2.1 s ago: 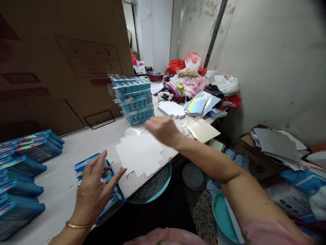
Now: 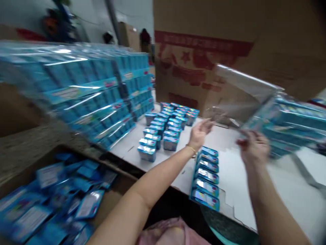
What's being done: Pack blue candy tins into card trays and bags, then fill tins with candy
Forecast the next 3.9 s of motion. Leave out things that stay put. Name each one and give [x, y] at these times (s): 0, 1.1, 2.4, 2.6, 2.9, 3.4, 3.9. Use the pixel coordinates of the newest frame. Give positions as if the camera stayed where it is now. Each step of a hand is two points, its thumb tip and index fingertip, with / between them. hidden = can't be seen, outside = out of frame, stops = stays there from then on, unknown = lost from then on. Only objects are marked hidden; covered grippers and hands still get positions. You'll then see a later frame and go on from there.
card tray of blue candy tins: [207, 178] [207, 178] [207, 178] [207, 178] [207, 178] [207, 178] [202, 192]
clear plastic bag: [242, 99] [204, 158] [211, 149] [211, 146] [208, 147] [204, 146] [204, 154]
left hand: [210, 125]/[211, 120] [191, 160]/[191, 151] [196, 154]/[196, 154] [193, 161]/[195, 160] [190, 162]/[189, 161] [189, 164]/[186, 166] [187, 174]/[182, 177]
right hand: [238, 133]/[234, 133] [216, 174]/[214, 167] [218, 164]/[215, 165] [216, 172]/[213, 170] [214, 173]/[214, 173] [213, 176]/[212, 178] [211, 187]/[209, 189]

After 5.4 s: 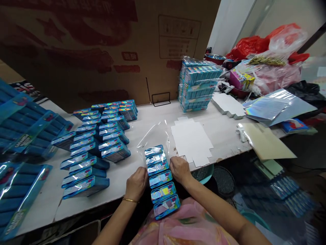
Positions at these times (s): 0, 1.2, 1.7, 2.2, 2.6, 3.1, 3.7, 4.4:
card tray of blue candy tins: [161, 181] [162, 184] [162, 188] [162, 178] [162, 182] [158, 172] [156, 164] [147, 161]
clear plastic bag: [155, 143] [156, 155] [158, 166] [158, 157] [159, 167] [158, 165] [156, 161] [148, 160]
left hand: [146, 172]/[146, 175] [148, 188]/[149, 186] [150, 207]/[151, 205] [150, 192]/[151, 188] [148, 201]/[146, 195] [151, 199]/[153, 203] [147, 195]/[148, 201] [120, 181]/[124, 179]
right hand: [173, 162]/[172, 165] [177, 177]/[178, 181] [180, 192]/[183, 197] [176, 182]/[177, 184] [184, 212]/[182, 212] [161, 216]/[153, 214] [158, 138]/[159, 131] [168, 136]/[172, 139]

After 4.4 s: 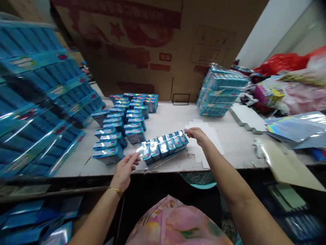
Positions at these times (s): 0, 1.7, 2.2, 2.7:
card tray of blue candy tins: [163, 146] [234, 58] [244, 62] [244, 62]
clear plastic bag: [163, 146] [235, 56] [245, 62] [245, 62]
yellowish stack of plastic bags: [285, 165] [285, 165] [280, 162] [290, 161]
right hand: [185, 130]/[188, 134] [265, 60]/[262, 61] [313, 174]/[322, 179] [311, 170]/[317, 174]

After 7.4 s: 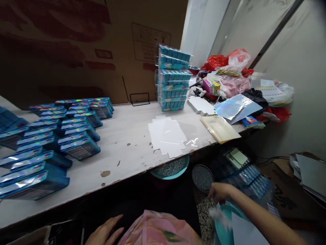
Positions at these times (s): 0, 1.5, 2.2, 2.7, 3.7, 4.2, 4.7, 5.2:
white card tray blank: [167, 135] [167, 137] [167, 138] [140, 148] [134, 151] [136, 147] [141, 144] [139, 149]
left hand: [121, 226]/[124, 215] [129, 217]/[132, 204] [127, 221]/[132, 208] [114, 189]/[104, 171] [116, 171]/[121, 170] [118, 171]/[125, 167] [129, 166]/[129, 170] [126, 165]/[127, 168]
right hand: [208, 173]/[209, 174] [172, 156]/[173, 155] [174, 150]/[175, 153] [151, 161]/[144, 161] unknown

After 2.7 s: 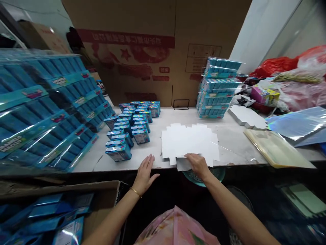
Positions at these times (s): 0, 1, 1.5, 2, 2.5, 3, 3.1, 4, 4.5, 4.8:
white card tray blank: [181, 144] [176, 146] [177, 143] [181, 142] [179, 146] [178, 142] [178, 142] [176, 141] [176, 139] [174, 138]
left hand: [159, 171]/[155, 155] [163, 157]/[165, 158] [164, 158]/[168, 157] [170, 157]/[170, 161] [168, 156]/[168, 158] [165, 148]/[162, 151] [164, 150]/[162, 152] [180, 156]/[177, 157] [176, 157]/[173, 160] [176, 153]/[173, 157]

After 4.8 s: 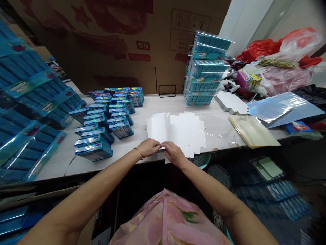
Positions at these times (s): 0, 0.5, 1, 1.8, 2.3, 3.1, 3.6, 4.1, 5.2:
white card tray blank: [159, 130] [156, 131] [158, 132] [159, 132] [153, 150] [152, 170] [151, 170] [151, 171] [152, 150]
left hand: [162, 147]/[159, 151] [154, 147]/[159, 146] [160, 153]/[161, 152] [150, 139]/[151, 132] [142, 138]/[142, 133] [149, 142]/[148, 145] [148, 144]/[148, 141] [149, 137]/[149, 145] [144, 156]/[143, 144]
right hand: [165, 151]/[159, 146] [170, 148]/[162, 140] [171, 149]/[164, 139] [156, 152]/[155, 148] [147, 181]/[150, 178] [159, 142]/[156, 141] unknown

